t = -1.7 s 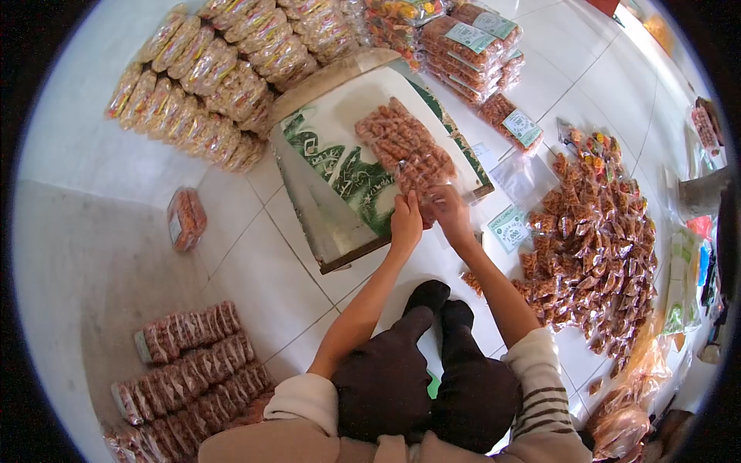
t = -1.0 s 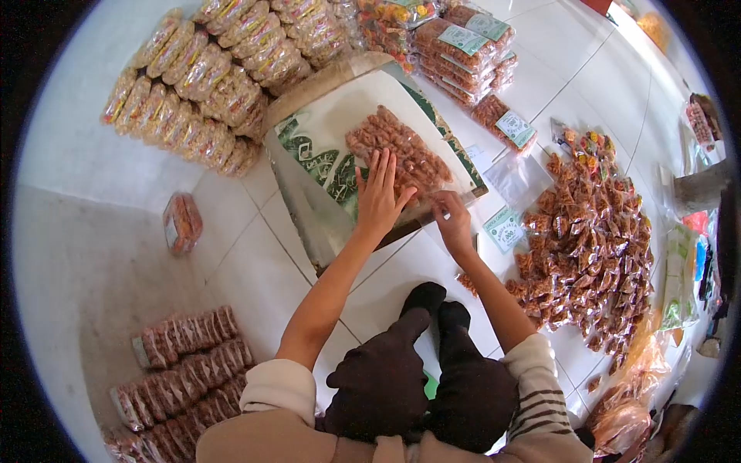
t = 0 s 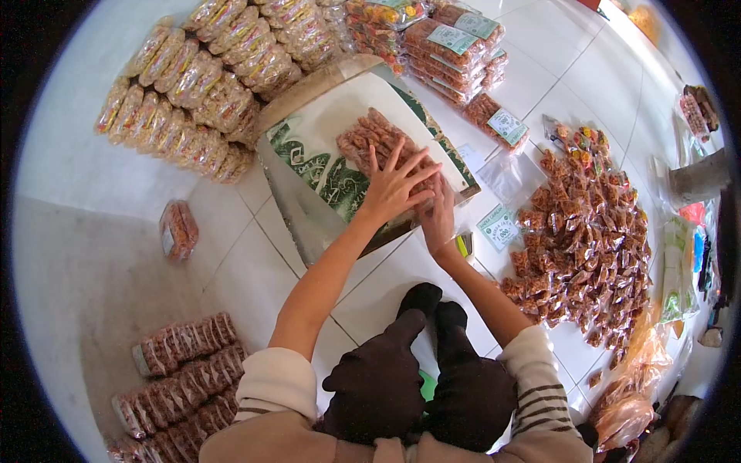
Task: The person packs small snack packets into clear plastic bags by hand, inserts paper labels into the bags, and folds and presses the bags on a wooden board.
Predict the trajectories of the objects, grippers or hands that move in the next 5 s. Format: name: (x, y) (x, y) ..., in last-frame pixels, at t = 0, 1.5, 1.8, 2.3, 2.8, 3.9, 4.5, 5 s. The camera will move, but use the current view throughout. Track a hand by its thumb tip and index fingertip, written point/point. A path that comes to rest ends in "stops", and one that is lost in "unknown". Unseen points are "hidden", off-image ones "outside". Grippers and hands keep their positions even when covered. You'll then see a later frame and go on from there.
green and white paper label: (499, 227) (518, 222) (539, 217) (499, 255) (457, 214) (418, 193) (400, 183) (396, 177)
left hand: (434, 194)/(440, 167) (515, 228)/(510, 216) (525, 217)/(520, 211) (438, 241)/(428, 221) (426, 234)/(410, 214) (398, 195)/(390, 172) (371, 171)/(362, 149) (376, 162)/(382, 143)
right hand: (419, 203)/(436, 172) (530, 225)/(535, 223) (559, 227)/(570, 204) (506, 265)/(506, 250) (466, 226)/(464, 216) (451, 251)/(441, 227) (418, 207)/(393, 184) (416, 203)/(388, 186)

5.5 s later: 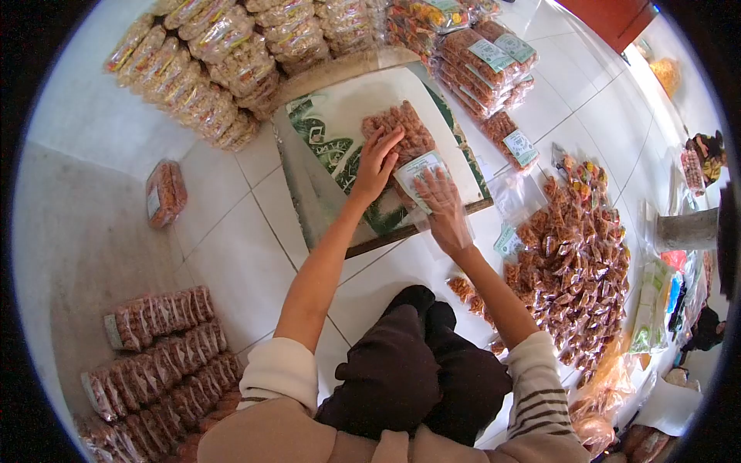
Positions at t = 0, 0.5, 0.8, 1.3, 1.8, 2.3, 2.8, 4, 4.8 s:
clear plastic bag of brown snack packets: (406, 153) (408, 152) (407, 152) (405, 143) (405, 143) (406, 142) (409, 146) (420, 167) (428, 179)
green and white paper label: (424, 181) (424, 181) (424, 181) (418, 166) (422, 153) (419, 155) (422, 161) hidden hidden
left hand: (397, 150)/(403, 133) (401, 163)/(405, 143) (398, 161)/(394, 136) (403, 159)/(390, 132) (408, 138)/(412, 118) (415, 155)/(421, 136) (435, 235)/(418, 210) (342, 128)/(340, 101) (432, 136)/(426, 128)
right hand: (427, 209)/(418, 180) (427, 210)/(418, 181) (421, 210)/(414, 181) (409, 206)/(411, 172) (400, 184)/(403, 157) (422, 188)/(416, 163) (476, 232)/(491, 222) (460, 154)/(444, 149) (464, 146)/(460, 135)

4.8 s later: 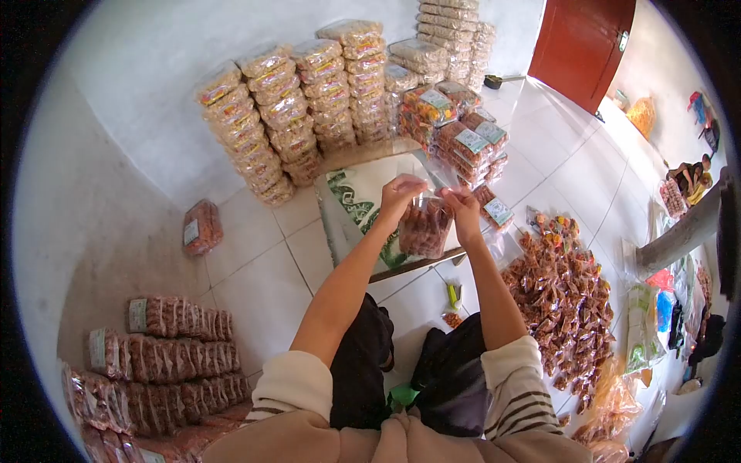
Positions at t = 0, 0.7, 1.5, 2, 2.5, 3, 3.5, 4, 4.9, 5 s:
left hand: (425, 186)/(422, 183) (429, 224)/(416, 188) (425, 219)/(407, 183) (423, 217)/(414, 188) (430, 217)/(418, 190) (436, 219)/(426, 194) (434, 216)/(419, 195) (434, 209)/(422, 187) (427, 194)/(404, 174) (423, 205)/(403, 187)
right hand: (442, 192)/(441, 187) (474, 173)/(468, 165) (464, 209)/(481, 188) (439, 218)/(454, 192) (443, 213)/(456, 194) (437, 221)/(460, 206) (442, 218)/(454, 208) (441, 209)/(448, 204) (443, 190)/(441, 188) (444, 189)/(440, 188)

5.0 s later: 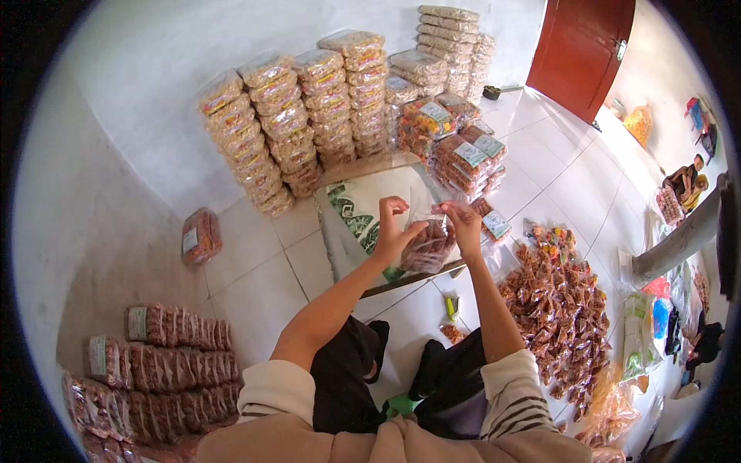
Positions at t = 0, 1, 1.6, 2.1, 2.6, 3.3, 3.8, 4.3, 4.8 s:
clear plastic bag of brown snack packets: (428, 243) (431, 242) (430, 240) (426, 242) (430, 241) (426, 225) stops
left hand: (424, 222)/(404, 204) (434, 214)/(431, 205) (433, 203)/(426, 195) (424, 224)/(417, 213) (441, 200)/(435, 193) (437, 191)/(434, 190) (433, 188)/(424, 189) (431, 189)/(422, 196) (436, 184)/(427, 192)
right hand: (444, 206)/(440, 205) (447, 213)/(449, 210) (437, 196)/(437, 195) (437, 191)/(438, 191) (441, 191)/(441, 190) (444, 200)/(444, 204) (451, 194)/(448, 205) stops

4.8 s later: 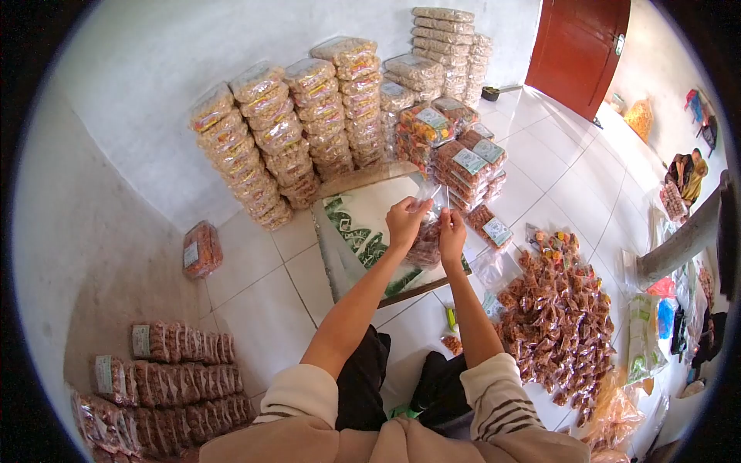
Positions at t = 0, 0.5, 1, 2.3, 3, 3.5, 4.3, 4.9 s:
left hand: (431, 200)/(422, 208) (422, 198)/(411, 213) (419, 199)/(411, 213) (426, 221)/(423, 217) (425, 219)/(422, 218) (426, 216)/(424, 218) (391, 178)/(378, 185) (424, 223)/(423, 208)
right hand: (444, 209)/(441, 216) (433, 210)/(442, 212) (431, 215)/(437, 213) (430, 223)/(430, 220) (435, 226)/(440, 219) (432, 218)/(435, 211) (438, 223)/(439, 218) (439, 225)/(439, 218)

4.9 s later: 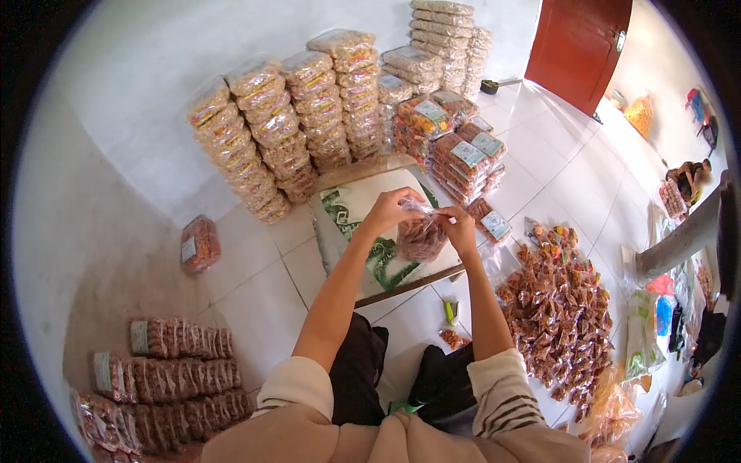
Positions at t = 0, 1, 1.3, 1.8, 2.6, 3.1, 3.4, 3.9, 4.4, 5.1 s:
left hand: (421, 216)/(420, 200) (415, 217)/(405, 206) (419, 212)/(413, 205) (415, 194)/(415, 201) (419, 214)/(412, 199) (428, 219)/(415, 193) (424, 217)/(417, 191) (420, 210)/(413, 188) (418, 209)/(415, 192) (418, 205)/(412, 211)
right hand: (436, 218)/(437, 210) (433, 207)/(435, 204) (435, 204)/(435, 203) (432, 208)/(431, 205) (432, 209)/(428, 207) (431, 204)/(431, 206) (431, 202)/(431, 204) (440, 201)/(443, 199) (427, 208)/(434, 200) (428, 206)/(428, 210)

